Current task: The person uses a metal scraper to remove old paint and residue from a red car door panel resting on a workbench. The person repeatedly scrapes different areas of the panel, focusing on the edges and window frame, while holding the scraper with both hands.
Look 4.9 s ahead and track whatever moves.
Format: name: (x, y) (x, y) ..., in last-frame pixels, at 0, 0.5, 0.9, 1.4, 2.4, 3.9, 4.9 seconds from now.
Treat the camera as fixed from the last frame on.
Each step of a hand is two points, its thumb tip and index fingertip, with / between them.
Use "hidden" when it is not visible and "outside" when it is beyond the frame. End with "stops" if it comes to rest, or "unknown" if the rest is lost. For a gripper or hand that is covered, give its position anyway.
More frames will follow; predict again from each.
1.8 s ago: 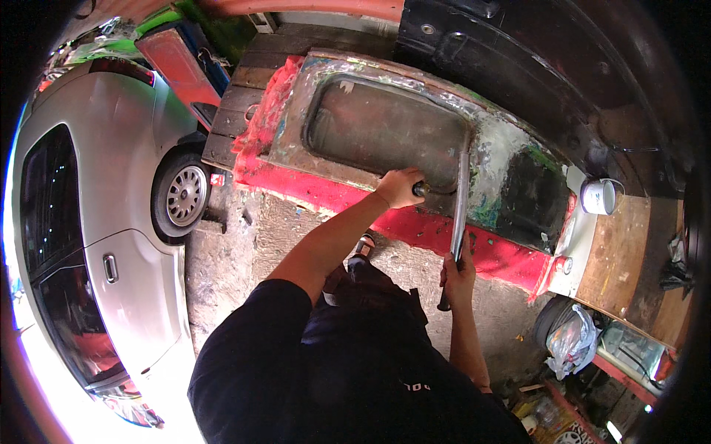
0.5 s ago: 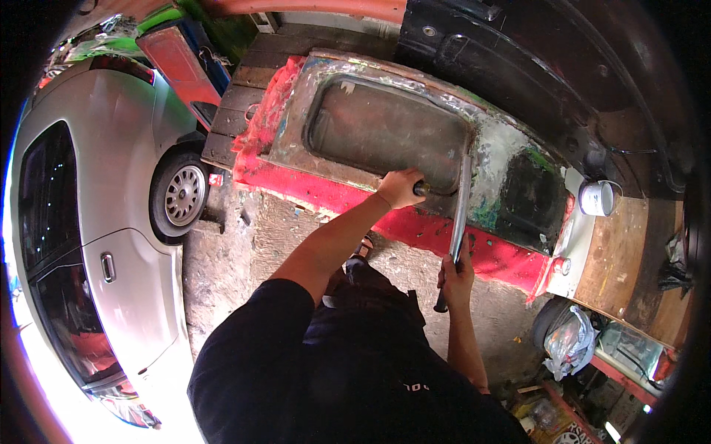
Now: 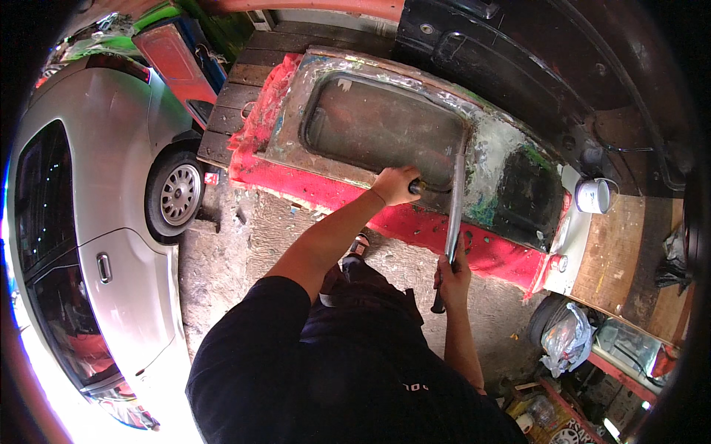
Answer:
long silver metal pipe: (453, 231) (454, 227) (453, 227) (432, 235) (455, 221) (441, 210) (386, 171)
black and yellow handled scraper: (420, 188) (416, 189) (420, 186) (414, 184) (418, 171) (358, 174) (252, 117)
left hand: (417, 196)/(416, 177) (415, 198)/(414, 180) (420, 194)/(417, 177) (418, 189)/(413, 172) (423, 178)/(412, 160) (370, 183)/(361, 165) (260, 114)/(254, 110)
right hand: (441, 257)/(460, 234) (442, 257)/(461, 232) (441, 256)/(460, 231) (429, 262)/(444, 236) (446, 245)/(464, 220) (434, 235)/(450, 206) (377, 189)/(397, 166)

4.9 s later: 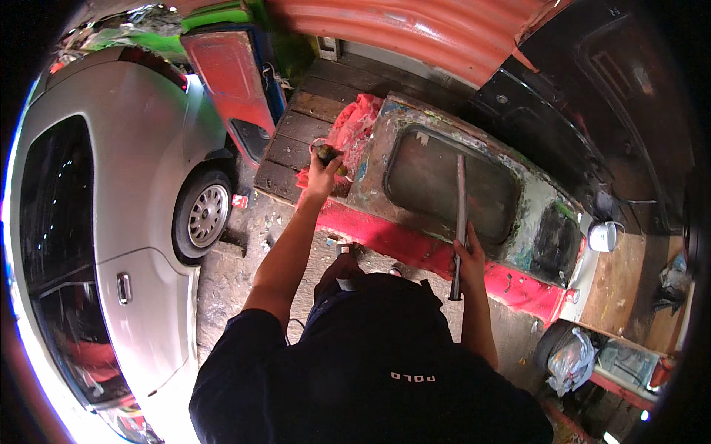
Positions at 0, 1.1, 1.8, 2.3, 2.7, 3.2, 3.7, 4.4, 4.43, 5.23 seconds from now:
long silver metal pipe: (461, 226) (457, 184) (456, 138) (471, 147) (469, 154) (463, 135) (462, 143) (444, 163) (450, 158) (471, 138)
black and yellow handled scraper: (329, 158) (392, 129) (408, 136) (405, 134) (403, 133) (405, 136) (404, 137) (401, 146) (402, 145) (405, 135)
left hand: (339, 156)/(331, 150) (403, 134)/(392, 122) (415, 144)/(408, 129) stops
right hand: (454, 243)/(468, 222) (451, 202)/(463, 182) (451, 161)/(460, 133) (466, 168)/(477, 144) (464, 174)/(475, 151) (456, 162)/(468, 137) (458, 167)/(469, 142) (448, 176)/(457, 151) (450, 177)/(459, 152) (464, 158)/(477, 137)

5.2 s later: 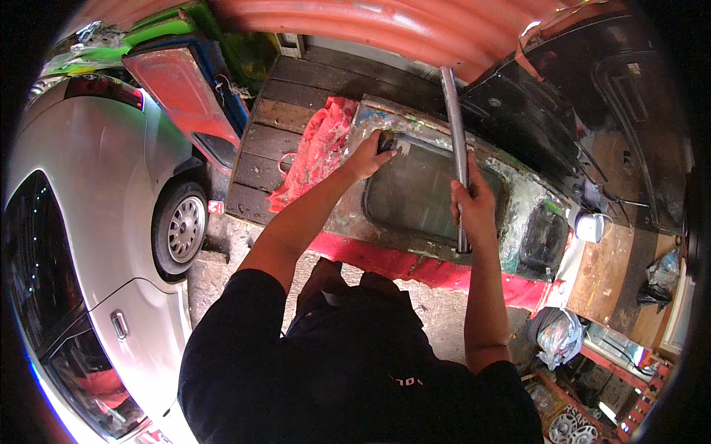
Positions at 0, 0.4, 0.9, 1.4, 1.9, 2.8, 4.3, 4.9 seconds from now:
long silver metal pipe: (461, 159) (451, 168) (445, 159) (448, 159) (446, 168) (443, 169) (439, 172) (435, 186)
black and yellow handled scraper: (384, 144) (386, 145) (387, 147) (381, 145) (382, 145) (376, 142) (392, 150) (385, 160)
left hand: (396, 153)/(386, 136) (396, 153)/(387, 136) (396, 159)/(388, 139) (392, 155)/(384, 139) (394, 153)/(385, 137) (388, 148)/(378, 127) (400, 162)/(395, 143) (392, 168)/(388, 150)
right hand: (453, 184)/(468, 155) (445, 193)/(457, 164) (436, 187)/(447, 160) (442, 185)/(453, 155) (441, 192)/(452, 162) (437, 196)/(451, 164) (434, 191)/(446, 162) (434, 208)/(442, 178)

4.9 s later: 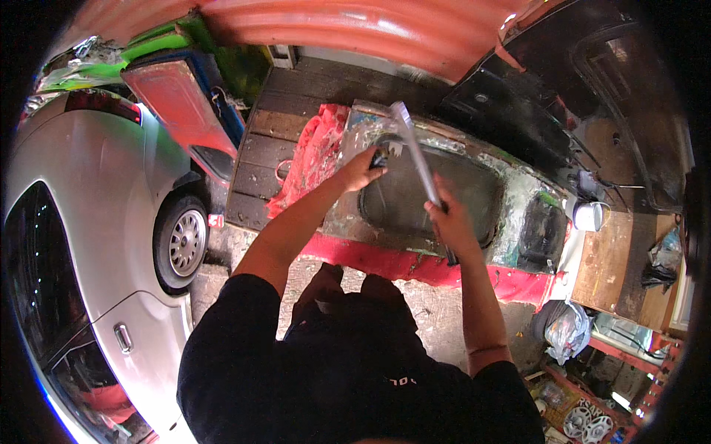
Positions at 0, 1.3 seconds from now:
long silver metal pipe: (428, 182) (450, 225)
black and yellow handled scraper: (378, 162) (398, 195)
left hand: (385, 170)/(380, 152) (403, 207)/(405, 188)
right hand: (428, 204)/(434, 175) (445, 248)/(457, 225)

